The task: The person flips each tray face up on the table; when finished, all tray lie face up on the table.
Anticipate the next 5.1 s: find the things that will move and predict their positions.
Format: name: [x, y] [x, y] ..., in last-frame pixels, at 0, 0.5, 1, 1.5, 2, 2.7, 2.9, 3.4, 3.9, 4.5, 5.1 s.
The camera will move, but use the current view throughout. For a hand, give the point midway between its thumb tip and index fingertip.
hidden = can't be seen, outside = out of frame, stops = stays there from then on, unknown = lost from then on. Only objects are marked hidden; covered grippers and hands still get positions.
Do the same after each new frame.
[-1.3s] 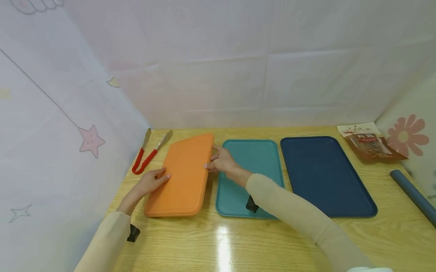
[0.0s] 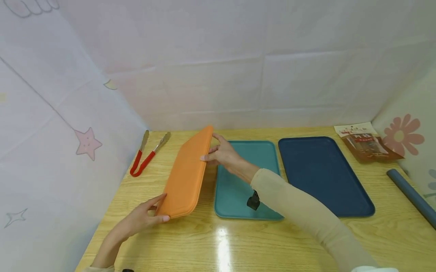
orange plastic tray: [187, 174] [189, 172] [187, 173] [186, 175] [184, 176] [179, 174] [177, 174] [171, 177] [168, 177] [171, 176] [179, 182]
left hand: [162, 205] [168, 209] [170, 216] [168, 205] [160, 193] [148, 189] [142, 189] [126, 188] [120, 192] [123, 189] [141, 174]
right hand: [201, 145] [198, 141] [193, 139] [189, 137] [184, 135] [193, 152] [195, 171] [198, 178] [201, 174] [203, 169] [208, 170]

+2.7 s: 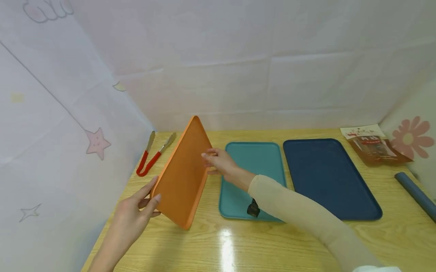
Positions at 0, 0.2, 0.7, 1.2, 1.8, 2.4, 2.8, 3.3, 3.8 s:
orange plastic tray: [185, 174] [182, 174] [177, 177] [174, 177] [177, 176] [184, 182] stops
left hand: [154, 188] [148, 187] [134, 186] [127, 190] [130, 187] [148, 174] [153, 174] stops
right hand: [198, 152] [200, 171] [203, 178] [205, 174] [208, 170] [213, 170] [211, 167] [209, 167] [209, 169]

